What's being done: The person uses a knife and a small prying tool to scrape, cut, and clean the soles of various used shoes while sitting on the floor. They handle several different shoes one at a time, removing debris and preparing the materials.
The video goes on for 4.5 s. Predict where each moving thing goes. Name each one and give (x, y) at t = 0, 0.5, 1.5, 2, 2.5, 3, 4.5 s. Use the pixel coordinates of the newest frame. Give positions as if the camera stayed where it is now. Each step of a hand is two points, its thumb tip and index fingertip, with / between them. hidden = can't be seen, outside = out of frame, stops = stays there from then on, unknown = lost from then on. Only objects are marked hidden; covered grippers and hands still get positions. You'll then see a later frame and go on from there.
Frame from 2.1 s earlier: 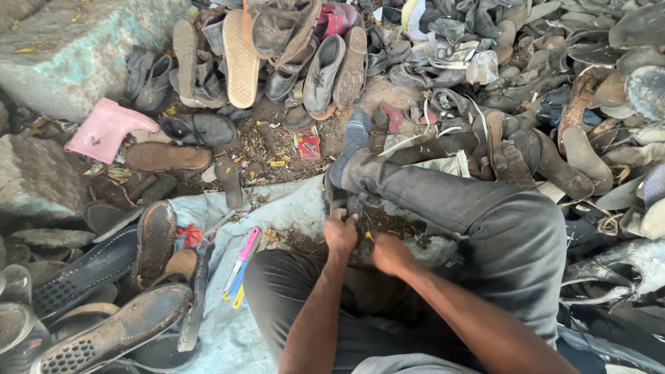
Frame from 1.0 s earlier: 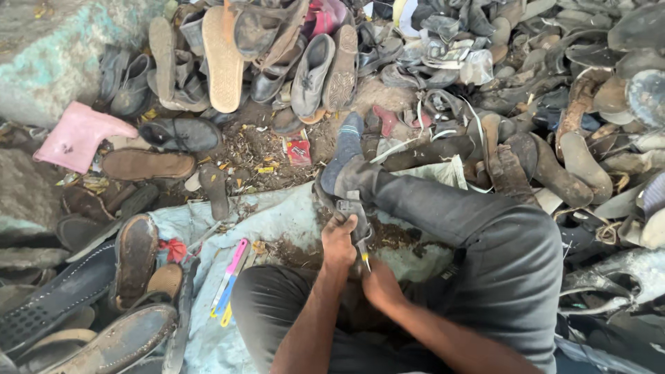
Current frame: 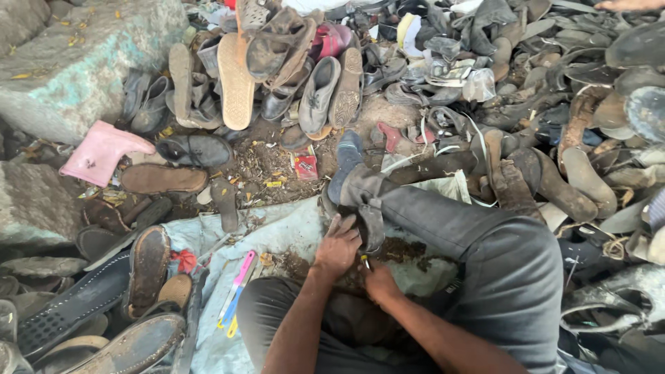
knife with yellow-trimmed handle: (366, 262) (368, 256) (362, 244) (370, 239) (372, 240) (362, 240) (374, 273)
dark worn shoe sole: (359, 223) (314, 255) stops
left hand: (356, 246)/(357, 243) (360, 245)/(356, 241) (349, 229)/(345, 226) (350, 229)/(342, 226) (351, 231)/(344, 228) (350, 233)/(344, 230) (356, 244)/(364, 244)
right hand: (359, 263)/(358, 269) (374, 264)/(368, 256) (367, 250)/(369, 247) (384, 279)/(387, 276) (380, 247)/(382, 234) (365, 249)/(365, 239) (381, 291)/(384, 297)

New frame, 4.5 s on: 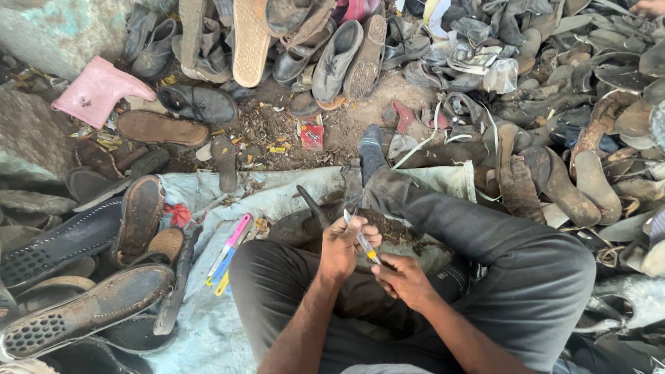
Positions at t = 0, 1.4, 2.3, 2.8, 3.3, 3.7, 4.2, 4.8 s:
knife with yellow-trimmed handle: (369, 250) (355, 227) (362, 221) (349, 232) (353, 237) (355, 230) (359, 230) (357, 224)
left hand: (355, 220)/(364, 221) (341, 204)/(335, 211) (331, 204)/(331, 209) (323, 193)/(333, 195) (322, 198)/(331, 202) (337, 205)/(346, 206) (365, 214)/(364, 211) (360, 210)/(358, 207)
right hand: (374, 269)/(375, 275) (352, 230)/(355, 234) (361, 243)/(356, 227) (353, 247)/(352, 246) (356, 245)/(355, 244) (357, 242)/(356, 229) (358, 235)/(360, 229) (354, 232)/(354, 223)

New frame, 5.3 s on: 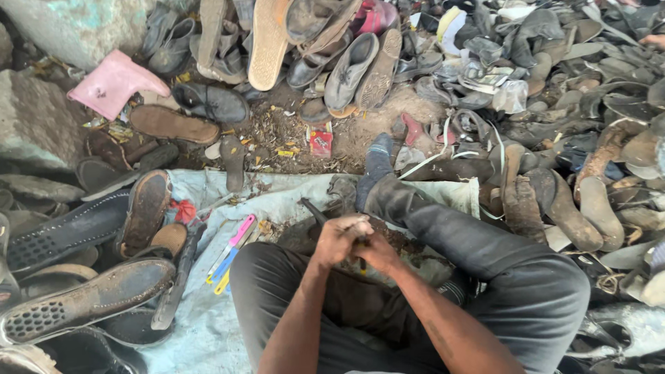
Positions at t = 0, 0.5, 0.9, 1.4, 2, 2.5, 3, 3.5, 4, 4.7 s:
knife with yellow-trimmed handle: (363, 260) (355, 248) (349, 239) (342, 227) (366, 225) (378, 217) (374, 234) (356, 232) (359, 244) (344, 265)
dark worn shoe sole: (310, 231) (310, 231) (310, 231) (310, 231) (311, 224) (319, 223) (335, 208) (334, 206) (334, 207) (322, 208)
left hand: (363, 226)/(367, 227) (370, 227)/(369, 222) (371, 229)/(372, 223) (319, 203)/(324, 203) (340, 212)/(330, 208) (345, 213)/(339, 210) (355, 208)/(344, 205) (344, 216)/(339, 215) (341, 218)/(336, 219) (323, 209)/(322, 212)
right hand: (348, 249)/(347, 247) (357, 228)/(354, 227) (359, 232)/(355, 229) (356, 241)/(358, 240) (374, 244)/(369, 241) (387, 228)/(378, 216) (374, 239)/(378, 226) (359, 240)/(358, 225) (362, 255)/(359, 239) (347, 274)/(345, 262)

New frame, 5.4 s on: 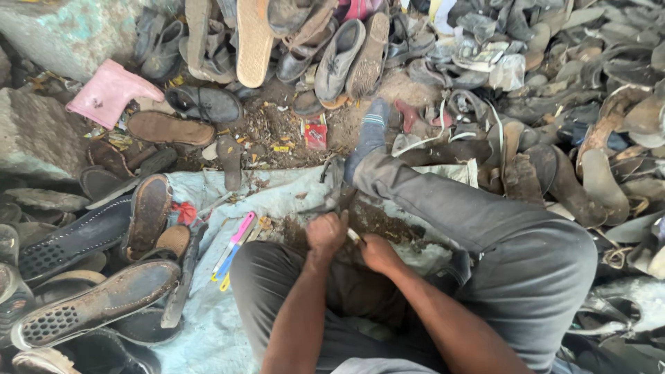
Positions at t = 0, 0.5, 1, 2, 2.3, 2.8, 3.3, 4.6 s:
knife with yellow-trimmed handle: (355, 237) (366, 230) (363, 246) (363, 268) (364, 215) (347, 216) hidden (384, 235)
dark worn shoe sole: (330, 205) (336, 204) (331, 208) (329, 204) (322, 198) (315, 205) (307, 219) (296, 235)
left hand: (349, 207)/(334, 219) (358, 207)/(351, 224) (350, 210)/(343, 229) (338, 207)/(339, 216) (320, 207)/(314, 200) (336, 212)/(330, 211) (322, 218)/(318, 222) (270, 217)/(272, 223)
right hand: (352, 237)/(355, 240) (366, 233)/(370, 235) (369, 255)/(370, 256) (358, 277)/(363, 276) (368, 225)/(368, 211) (365, 236)/(356, 216) (367, 256)/(355, 237) (392, 250)/(390, 231)

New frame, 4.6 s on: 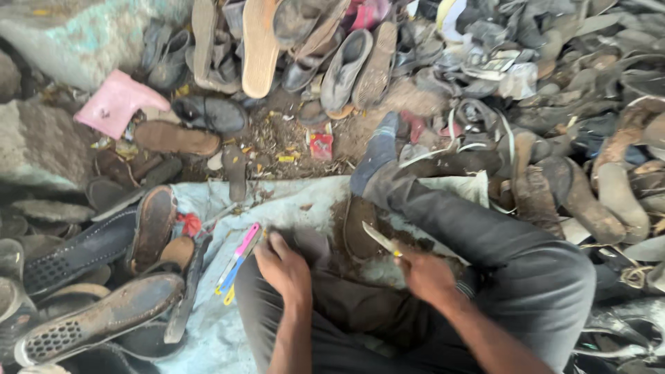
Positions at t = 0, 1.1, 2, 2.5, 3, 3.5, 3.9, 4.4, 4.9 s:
knife with yellow-trimmed handle: (391, 247) (360, 219) (387, 246) (354, 247) (390, 271) (381, 223) (398, 238) (395, 251) (397, 247)
dark worn shoe sole: (301, 247) (570, 218) stops
thin dark rubber strip: hidden hidden hidden (325, 227) (278, 227) (327, 227) stops
left hand: (275, 230)/(277, 236) (347, 235)/(348, 240) (346, 222)/(343, 223) (326, 221)/(325, 223) (268, 222)/(270, 229) (359, 243)/(345, 229) (382, 250)/(351, 229) (377, 250)/(344, 227) (377, 245)/(354, 235)
right hand: (398, 262)/(397, 243) (379, 239)/(369, 216) (404, 264)/(394, 241) (369, 258)/(359, 247) (408, 286)/(397, 265) (388, 236)/(384, 219) (407, 251)/(403, 234) (400, 259)/(395, 244) (403, 256)/(396, 243)

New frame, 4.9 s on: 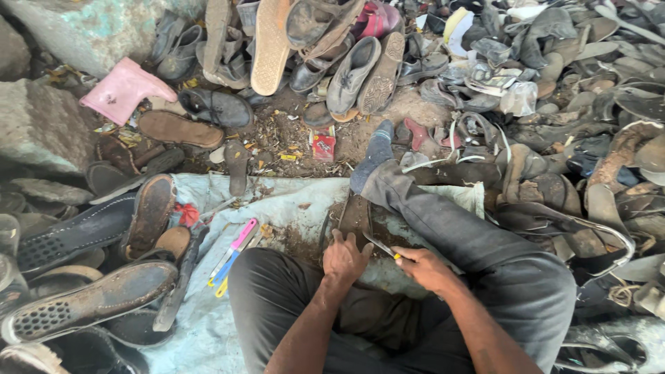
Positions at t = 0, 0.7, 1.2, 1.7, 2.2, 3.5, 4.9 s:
knife with yellow-trimmed handle: (391, 252) (394, 250) (396, 251) (375, 245) (374, 247) (383, 241) hidden
left hand: (371, 249)/(349, 238) (373, 257)/(347, 228) (372, 255)/(348, 225) (369, 233)/(371, 237) (366, 233)/(365, 240) (347, 222)/(350, 227) (355, 261)/(345, 255)
right hand: (397, 261)/(391, 249) (406, 263)/(398, 249) (400, 260)/(400, 243) (381, 259)/(383, 246) (378, 263)/(379, 249) (401, 249)/(392, 238) (368, 213)/(375, 232)

